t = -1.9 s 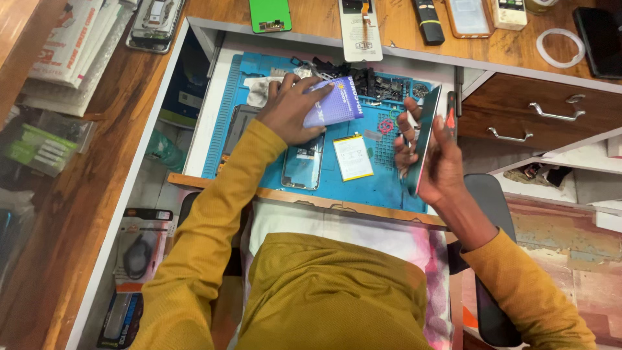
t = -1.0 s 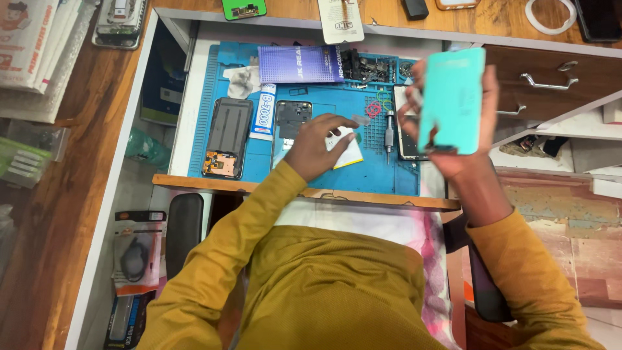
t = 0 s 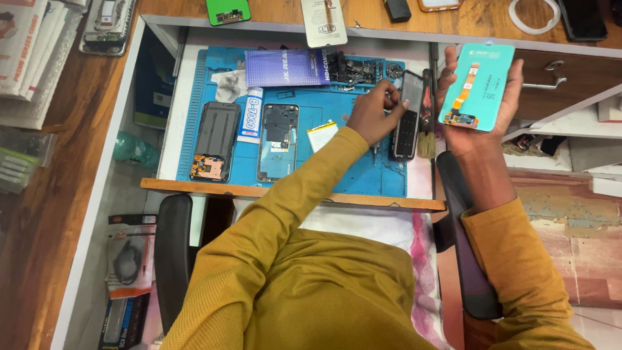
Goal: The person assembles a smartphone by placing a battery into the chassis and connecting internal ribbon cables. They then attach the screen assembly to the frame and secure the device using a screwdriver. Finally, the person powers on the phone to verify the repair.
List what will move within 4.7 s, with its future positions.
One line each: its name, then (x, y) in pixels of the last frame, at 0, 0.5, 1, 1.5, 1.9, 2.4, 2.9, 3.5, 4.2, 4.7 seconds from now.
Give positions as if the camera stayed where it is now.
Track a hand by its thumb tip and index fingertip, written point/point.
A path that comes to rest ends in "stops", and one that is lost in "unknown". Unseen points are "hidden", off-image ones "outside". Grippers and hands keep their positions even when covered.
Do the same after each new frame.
replacement screen with teal backing: (476, 87) (482, 85) (473, 81) (475, 86) (478, 84) (468, 84) (397, 101) (364, 136) (366, 142) (357, 145)
phone chassis with circuit board: (408, 115) (360, 121) (327, 141) (373, 150) (379, 142) (367, 137) (282, 123) (284, 131) (300, 148) (310, 158)
left hand: (408, 104)/(394, 99) (347, 125)/(344, 99) (322, 148)/(314, 105) (379, 153)/(379, 112) (387, 145)/(392, 112) (367, 134)/(349, 88) (238, 104)/(278, 81) (242, 117)/(287, 92) (290, 165)/(301, 109) (307, 180)/(310, 121)
right hand: (524, 61)/(470, 47) (536, 60)/(488, 37) (521, 56)/(475, 44) (524, 62)/(478, 38) (527, 58)/(478, 46) (515, 55)/(456, 54) (422, 84)/(380, 77) (352, 159)/(385, 101) (354, 167)/(385, 100) (348, 171)/(375, 110)

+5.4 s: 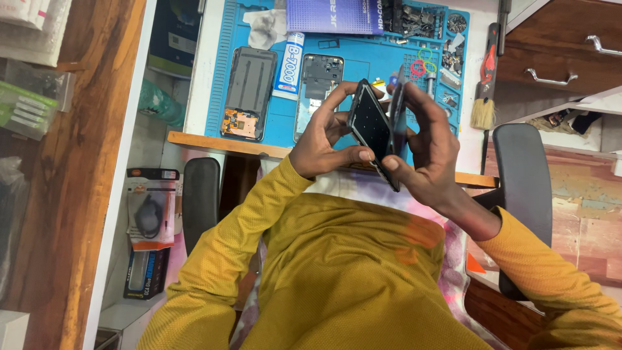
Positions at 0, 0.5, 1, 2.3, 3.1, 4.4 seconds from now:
replacement screen with teal backing: (398, 122) (383, 123) (376, 128) (337, 104) hidden hidden
phone chassis with circuit board: (372, 131) (357, 115) (358, 122) hidden (368, 76) (365, 137)
left hand: (371, 158)/(367, 89) (370, 155)/(368, 86) (366, 162)/(371, 86) (303, 95)/(332, 57) (287, 71)/(327, 56) (335, 118)/(365, 79)
right hand: (387, 161)/(415, 90) (364, 167)/(395, 95) (364, 172)/(381, 112) (391, 141)/(388, 136) (408, 114)/(397, 105) (368, 149)/(374, 122)

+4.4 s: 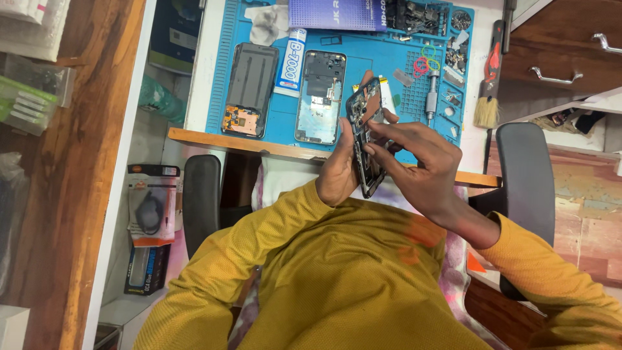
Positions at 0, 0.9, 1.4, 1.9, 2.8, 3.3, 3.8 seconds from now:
right hand: (369, 148)/(375, 121) (370, 149)/(386, 114) (369, 152)/(373, 127) (369, 150)/(371, 126) stops

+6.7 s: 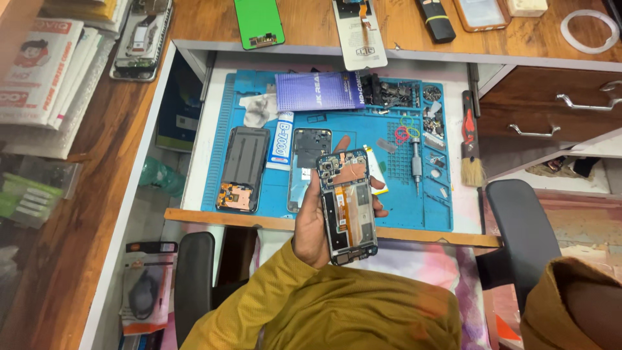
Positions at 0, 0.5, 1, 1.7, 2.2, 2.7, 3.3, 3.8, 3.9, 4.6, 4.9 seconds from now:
phone chassis with circuit board: (347, 206) (340, 204) (335, 198) (335, 197) (338, 197) (342, 199) (350, 195) (352, 197) (355, 200) stops
left hand: (307, 169)/(345, 140) (302, 167)/(339, 139) (292, 164)/(328, 133) (295, 162)/(336, 137) (299, 164)/(338, 140) (306, 166)/(346, 142) (342, 214)/(333, 145) (341, 217)/(335, 138) (345, 220)/(343, 142) (357, 210)/(348, 147) (359, 210)/(351, 147)

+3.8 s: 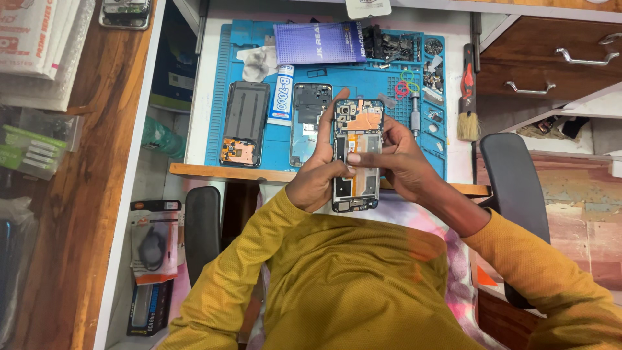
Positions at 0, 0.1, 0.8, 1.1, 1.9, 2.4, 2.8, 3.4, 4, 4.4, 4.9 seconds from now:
phone chassis with circuit board: (358, 155) (361, 158) (365, 159) (364, 159) (366, 160) (350, 148) (335, 135) (338, 138) (341, 139) (323, 130) (323, 128)
left hand: (346, 174)/(341, 93) (350, 177)/(349, 97) (363, 166)/(354, 102) (365, 167)/(358, 102) (367, 167)/(361, 105) (349, 143)/(332, 89) (338, 138)/(310, 75) (339, 138)/(316, 81) (344, 134)/(322, 84) (323, 125)/(297, 79) (322, 123)/(293, 79)
right hand: (357, 157)/(360, 125) (359, 155)/(362, 123) (363, 151)/(368, 111) (365, 150)/(373, 99) (368, 150)/(377, 101) (387, 110)/(381, 95) (371, 135)/(377, 106) (366, 138)/(360, 117) (353, 149)/(351, 124) (353, 159)/(355, 122) (359, 148)/(355, 137)

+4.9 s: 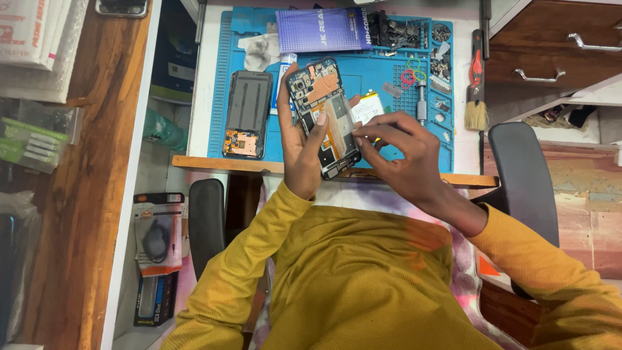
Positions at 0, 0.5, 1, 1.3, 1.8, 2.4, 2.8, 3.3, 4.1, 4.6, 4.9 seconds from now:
phone chassis with circuit board: (325, 118) (326, 125) (303, 116) (307, 117) (305, 118) (314, 121) (315, 122) (317, 123) stops
small dark flat piece: (392, 89) (392, 89) (392, 89) (387, 90) (371, 82) (343, 121) (344, 121) (347, 122) (350, 126) stops
left hand: (324, 113)/(294, 67) (329, 133)/(293, 98) (301, 111)/(259, 75) (305, 112)/(266, 74) (302, 110)/(262, 76) (316, 119)/(275, 85) (314, 119)/(275, 85) (315, 122)/(276, 87) stops
right hand: (361, 139)/(358, 127) (354, 150)/(354, 131) (403, 84)/(403, 75) (391, 93)/(398, 83) (378, 91)/(387, 79) (351, 129)/(355, 116) (352, 129)/(356, 121) (357, 131)/(356, 122) (358, 133)/(364, 125) (357, 135)/(362, 130) (359, 137)/(359, 130)

